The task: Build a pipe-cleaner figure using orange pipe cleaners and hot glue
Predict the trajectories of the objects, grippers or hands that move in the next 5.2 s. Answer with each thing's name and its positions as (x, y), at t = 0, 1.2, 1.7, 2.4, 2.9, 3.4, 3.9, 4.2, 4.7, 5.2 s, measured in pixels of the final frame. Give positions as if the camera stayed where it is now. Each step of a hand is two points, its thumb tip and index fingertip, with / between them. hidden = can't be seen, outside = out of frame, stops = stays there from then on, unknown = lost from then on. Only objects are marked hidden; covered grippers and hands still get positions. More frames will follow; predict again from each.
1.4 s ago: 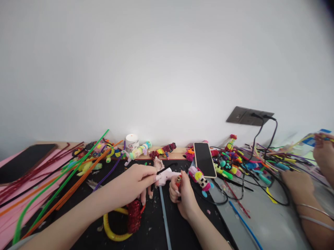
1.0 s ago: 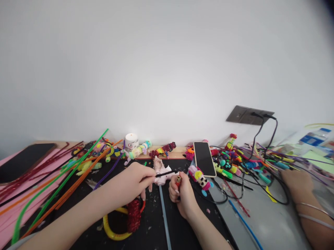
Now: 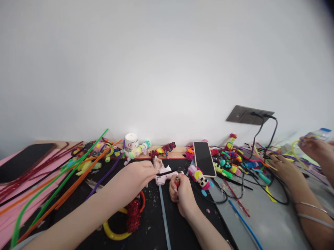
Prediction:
short black pipe cleaner: (166, 174) hidden hidden (166, 176) (160, 158) (162, 160) (162, 164) (155, 154) (135, 152) (105, 155)
red lighter: hidden (178, 181) (177, 182) (178, 180) (179, 180) (179, 181) (179, 181) (182, 165) (175, 158) (179, 162)
dark red pipe-cleaner figure with green, pink and orange top: (133, 214) (133, 214) (133, 214) (133, 214) (133, 214) (133, 214) (133, 214) (133, 214) (133, 214) (123, 195)

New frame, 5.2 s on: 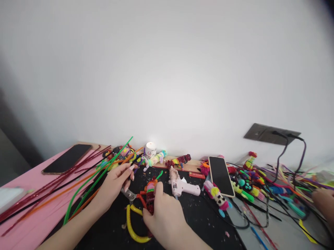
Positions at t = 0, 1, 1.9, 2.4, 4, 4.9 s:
short black pipe cleaner: (135, 160) (130, 160) (129, 160) (131, 161) (142, 174) (148, 187)
dark red pipe-cleaner figure with green, pink and orange top: (151, 197) (150, 173) (157, 175) stops
scissors with red and yellow handles: (134, 200) (134, 199) (164, 199) (155, 242) hidden (165, 203)
left hand: (137, 166)/(135, 174) (130, 167)/(131, 169) (130, 166)/(131, 169) (131, 166)/(132, 172) (142, 178)/(143, 187) (153, 191)/(149, 203)
right hand: (150, 209)/(154, 192) (146, 193)/(147, 184) (168, 218)/(169, 221) outside/(176, 249) unknown

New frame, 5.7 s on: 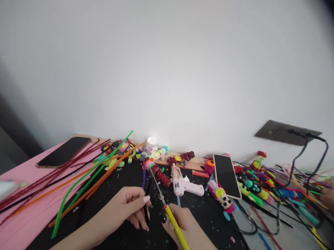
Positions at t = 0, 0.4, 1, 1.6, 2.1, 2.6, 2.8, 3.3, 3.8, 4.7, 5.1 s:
short black pipe cleaner: (148, 190) (146, 189) (145, 190) (146, 215) (147, 218) (147, 219) (147, 219) (144, 216) (130, 197) hidden hidden
scissors with red and yellow handles: (165, 206) (162, 212) (161, 212) (162, 215) (164, 218) (164, 220) (164, 220) (165, 220) (168, 225) (131, 219) (131, 219)
left hand: (154, 196)/(148, 208) (151, 190)/(149, 204) (152, 192)/(146, 207) (155, 198)/(152, 214) (156, 201)/(153, 217) (156, 203)/(153, 219) (157, 203)/(153, 220) (153, 200)/(149, 217) (137, 182)/(126, 193) unknown
right hand: (163, 217)/(164, 226) (162, 228)/(166, 226) (164, 230)/(168, 226) unknown

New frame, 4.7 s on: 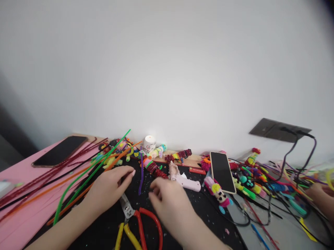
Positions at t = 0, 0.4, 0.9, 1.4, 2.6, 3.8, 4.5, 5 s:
dark red pipe-cleaner figure with green, pink and orange top: (156, 169) (152, 167) (158, 169) (166, 161) (159, 162) (145, 173) stops
purple pipe cleaner: (142, 174) (142, 174) (139, 163) (136, 154) (105, 163) stops
right hand: (152, 194)/(149, 191) (160, 175)/(157, 166) (164, 176)/(161, 168) (172, 169)/(167, 161) (163, 171)/(159, 160) (184, 181)/(182, 172) (177, 182)/(172, 174) (177, 184)/(173, 180)

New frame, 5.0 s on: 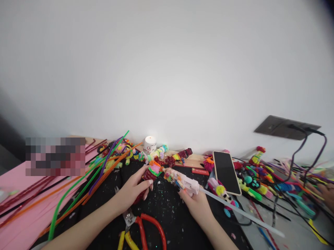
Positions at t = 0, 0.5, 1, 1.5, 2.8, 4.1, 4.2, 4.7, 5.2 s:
left hand: (154, 178)/(157, 170) (154, 179)/(156, 168) (153, 178)/(154, 166) stops

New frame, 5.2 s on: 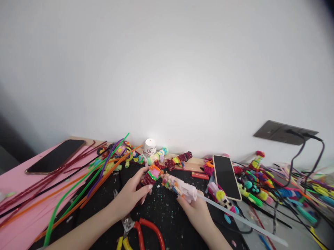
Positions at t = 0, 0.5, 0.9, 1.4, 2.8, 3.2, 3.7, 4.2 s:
dark red pipe-cleaner figure with green, pink and orange top: (148, 181) (148, 181) (148, 181) (145, 178) (140, 177) stops
pale pink hot glue gun: (183, 187) (183, 188) (184, 187) (183, 187) (190, 184) stops
left hand: (152, 183)/(152, 168) (151, 182)/(151, 167) (152, 183)/(151, 168) (149, 176)/(149, 165) (146, 173)/(147, 165) stops
right hand: (180, 193)/(175, 192) (180, 194)/(176, 194) (181, 193)/(176, 194) (184, 192)/(180, 186) (160, 184)/(159, 187) (160, 183)/(157, 187) (161, 178)/(160, 182) (163, 184)/(161, 186)

